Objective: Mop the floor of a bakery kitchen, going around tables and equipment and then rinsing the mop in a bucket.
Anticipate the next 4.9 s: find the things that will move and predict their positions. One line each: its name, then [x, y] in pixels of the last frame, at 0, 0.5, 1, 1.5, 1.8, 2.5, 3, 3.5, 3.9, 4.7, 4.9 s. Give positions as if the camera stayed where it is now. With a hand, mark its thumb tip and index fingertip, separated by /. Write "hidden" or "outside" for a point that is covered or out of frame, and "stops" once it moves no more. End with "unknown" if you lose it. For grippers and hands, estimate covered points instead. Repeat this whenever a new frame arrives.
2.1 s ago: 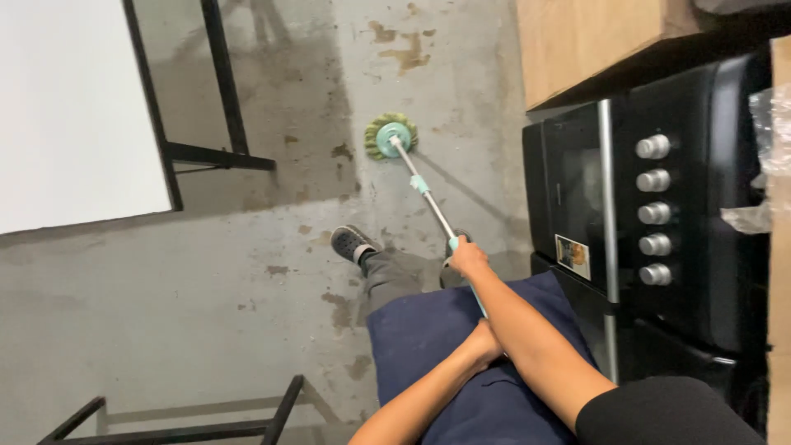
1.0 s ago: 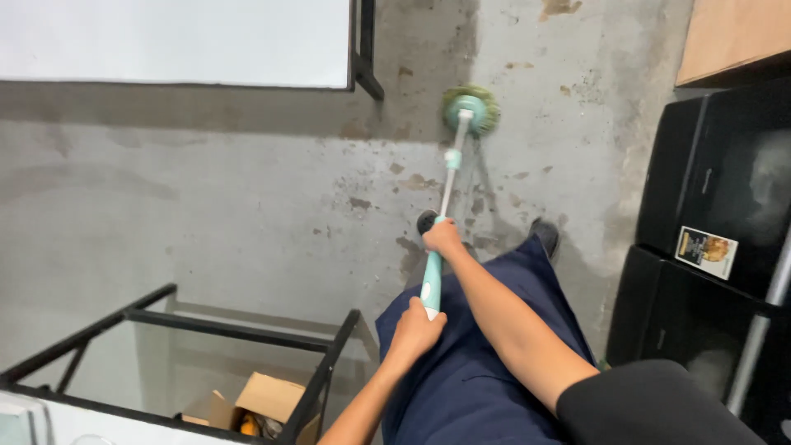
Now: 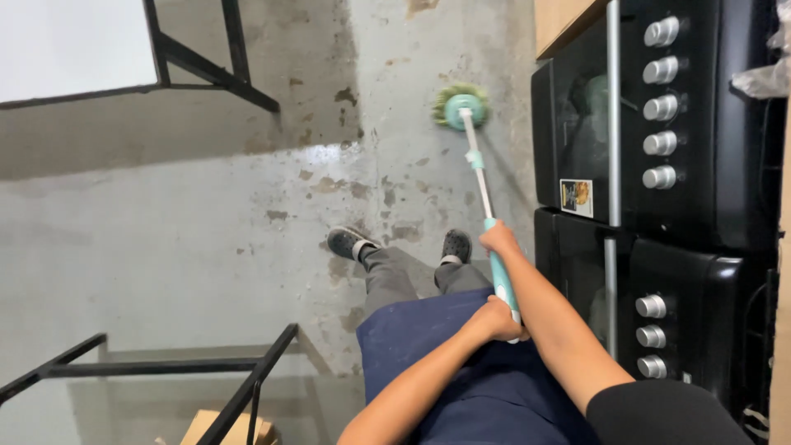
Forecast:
teal spin mop with green head: [478, 173] [491, 202] [446, 195] [237, 192] [152, 181] [154, 188] [115, 213] [115, 140] [163, 134] [101, 227] [74, 181]
left hand: [528, 333]/[495, 301] [414, 364]/[418, 359] outside outside outside outside outside outside outside outside outside
right hand: [486, 241]/[494, 230] [473, 249]/[477, 250] [468, 198]/[471, 202] [305, 216]/[313, 215] [221, 213]/[229, 190] [195, 285]/[217, 257] [126, 329]/[159, 305] [125, 211]/[144, 197] [157, 159]/[170, 137] [113, 358]/[133, 326] [88, 287]/[119, 264]

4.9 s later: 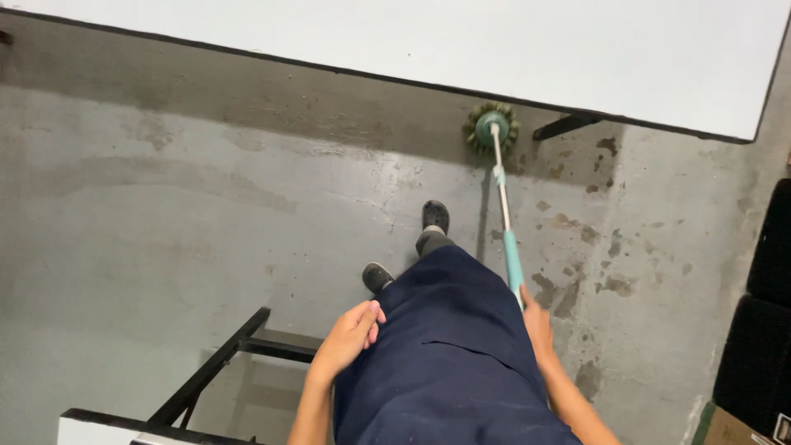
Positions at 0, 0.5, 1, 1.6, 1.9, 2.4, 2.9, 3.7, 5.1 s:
teal spin mop with green head: [502, 192] [505, 132] [455, 241] [473, 150] [472, 127] [408, 224] [408, 138] [374, 176] [324, 142]
left hand: [373, 305]/[380, 323] [358, 288]/[355, 304] [308, 311]/[301, 320] [297, 304]/[296, 313] [295, 290]/[297, 299] [256, 283]/[251, 289] [301, 220]/[303, 220] [263, 250]/[269, 261] [162, 270]/[157, 274]
right hand: [508, 304]/[524, 285] [493, 168]/[509, 145] [476, 389]/[494, 361] [475, 216]/[488, 198] [461, 167]/[479, 142] [422, 371]/[439, 340] [421, 246]/[437, 227] [375, 307]/[391, 282] [313, 262]/[333, 238]

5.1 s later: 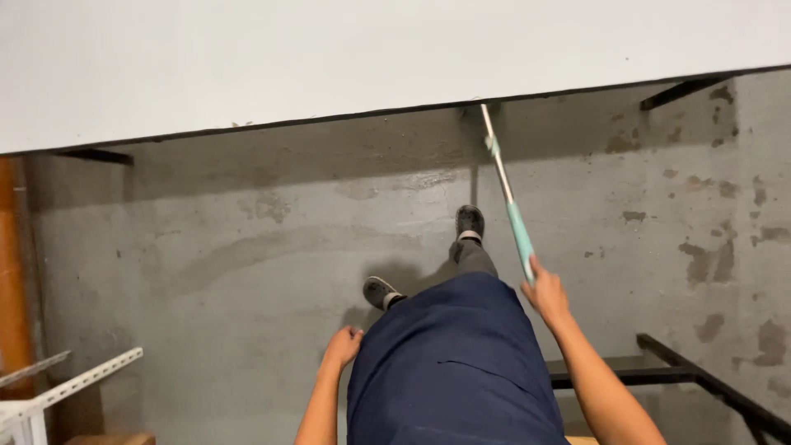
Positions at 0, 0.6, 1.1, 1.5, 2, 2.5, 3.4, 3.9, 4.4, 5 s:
teal spin mop with green head: [499, 164] [474, 229] [483, 118] [450, 177] [431, 253] [432, 138] [375, 269] [382, 142] [333, 195] [308, 213]
left hand: [363, 329]/[355, 333] [336, 319]/[332, 321] [347, 306]/[343, 310] [340, 312]/[338, 316] [328, 331]/[332, 338] [299, 297]/[302, 303] [273, 343]/[278, 347] [244, 301]/[248, 305] [231, 330]/[236, 334] [213, 323]/[219, 328]
right hand: [524, 281]/[534, 253] [522, 356]/[534, 338] [476, 160]/[489, 135] [479, 294]/[486, 264] [481, 379]/[492, 357] [435, 175]/[446, 150] [419, 400]/[435, 373] [387, 181]/[401, 159] [363, 310]/[376, 282] [335, 328]/[353, 304]

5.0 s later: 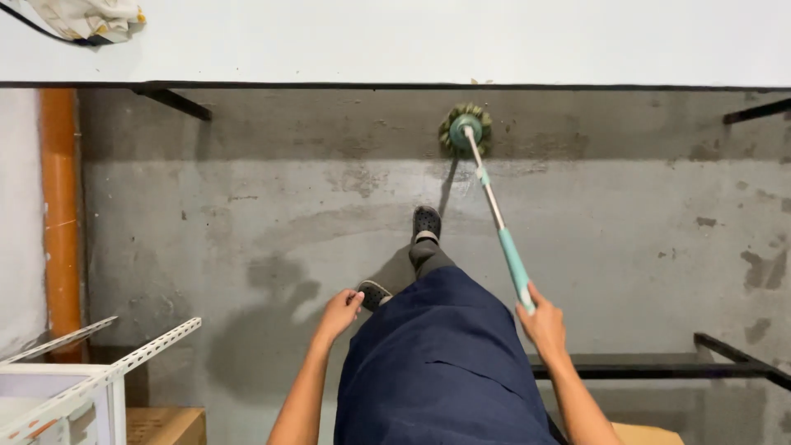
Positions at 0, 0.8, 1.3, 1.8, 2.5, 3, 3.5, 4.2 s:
teal spin mop with green head: [487, 188] [457, 172] [425, 235] [465, 121] [385, 258] [407, 137] [374, 156] [340, 183]
left hand: [362, 295]/[361, 301] [344, 299]/[342, 302] [316, 327]/[319, 333] [289, 298]/[292, 303] [256, 330]/[260, 334] [252, 300]/[255, 306] [239, 307]/[241, 312] [219, 311]/[225, 318]
right hand: [519, 305]/[532, 283] [476, 284]/[489, 259] [454, 358]/[471, 332] [462, 149]/[474, 129] [411, 400]/[426, 373] [410, 183]/[422, 164] [376, 235]/[392, 209] [372, 295]/[389, 276]

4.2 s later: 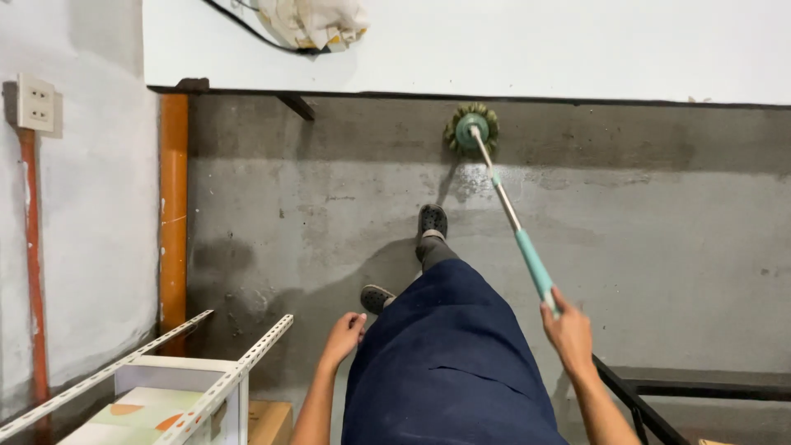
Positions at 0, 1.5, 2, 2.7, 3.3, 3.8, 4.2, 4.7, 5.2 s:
teal spin mop with green head: [499, 189] [445, 153] [440, 139] [397, 210] [400, 131] [374, 263] [366, 200] [348, 126] [345, 247]
left hand: [364, 313]/[364, 319] [314, 299]/[318, 305] [300, 289]/[304, 293] [264, 324]/[267, 331] [273, 298]/[273, 299] [255, 309]/[250, 317] [254, 302]/[251, 306] [235, 316]/[235, 321] [229, 291]/[228, 295]
right hand: [541, 304]/[553, 286] [476, 258]/[490, 239] [440, 189]/[455, 167] [435, 334]/[449, 313] [402, 176]/[418, 160] [419, 423]/[433, 390] [411, 314]/[424, 296] [347, 157]/[356, 139] [399, 385]/[411, 356]

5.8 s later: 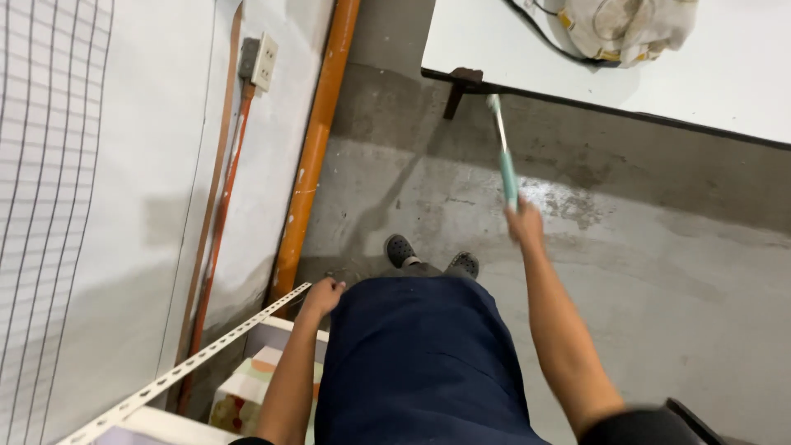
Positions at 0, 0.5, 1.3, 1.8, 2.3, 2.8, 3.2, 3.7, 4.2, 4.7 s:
teal spin mop with green head: [503, 148] [525, 198] [576, 162] [518, 185] [497, 222] [426, 156] [406, 130] [407, 26] outside [395, 115]
left hand: [346, 282]/[338, 285] [370, 286]/[360, 286] [349, 228]/[341, 231] [383, 230]/[375, 235] [351, 272]/[343, 277] [338, 229]/[342, 231] [330, 188]/[327, 194] [316, 149]/[318, 155] [281, 242]/[283, 250] [276, 248]/[278, 257]
right hand: [508, 209]/[520, 197] [543, 321]/[555, 305] [570, 204]/[576, 198] [536, 320]/[549, 303] [604, 361]/[609, 331] [475, 276]/[492, 262] [426, 252]/[453, 246] [393, 116]/[412, 115] [417, 27]/[427, 33] [421, 237]/[438, 228]

